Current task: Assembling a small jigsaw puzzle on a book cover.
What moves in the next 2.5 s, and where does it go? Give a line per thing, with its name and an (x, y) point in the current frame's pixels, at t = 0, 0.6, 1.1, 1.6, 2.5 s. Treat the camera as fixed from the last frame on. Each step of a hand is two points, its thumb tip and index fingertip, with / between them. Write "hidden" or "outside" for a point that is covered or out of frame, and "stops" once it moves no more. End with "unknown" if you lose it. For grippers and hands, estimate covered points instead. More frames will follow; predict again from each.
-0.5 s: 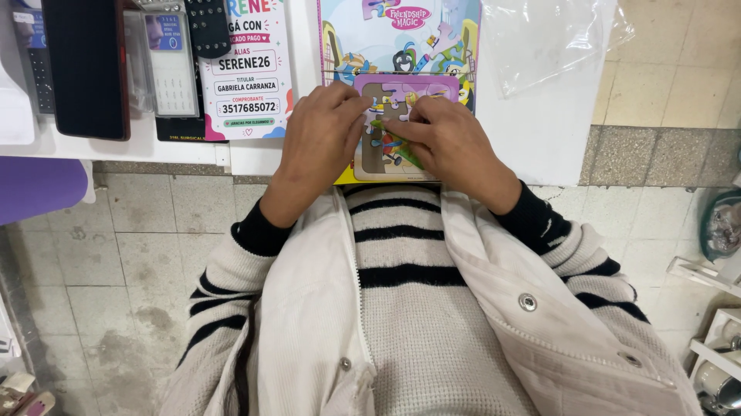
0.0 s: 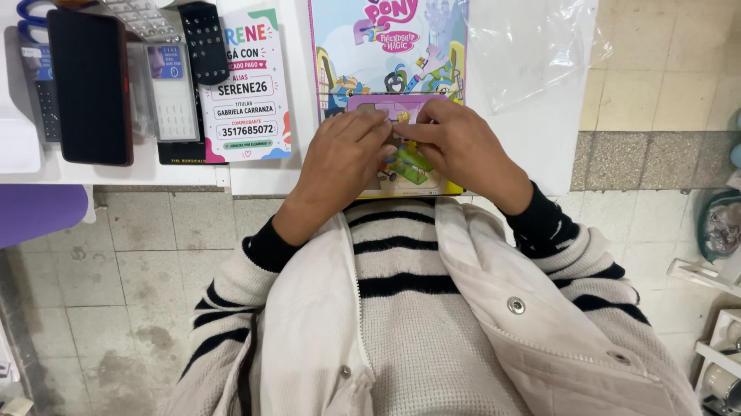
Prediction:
light purple jigsaw puzzle piece: hidden (392, 43) (391, 63) (371, 109) (371, 111)
left hand: (390, 152)/(388, 126) (361, 100)/(372, 71) (364, 117)/(372, 98) (371, 168)/(379, 144) (366, 171)/(375, 152)
right hand: (419, 146)/(400, 130) (417, 75)/(406, 44) (398, 67)/(405, 50) (387, 115)/(374, 101) (384, 117)/(370, 106)

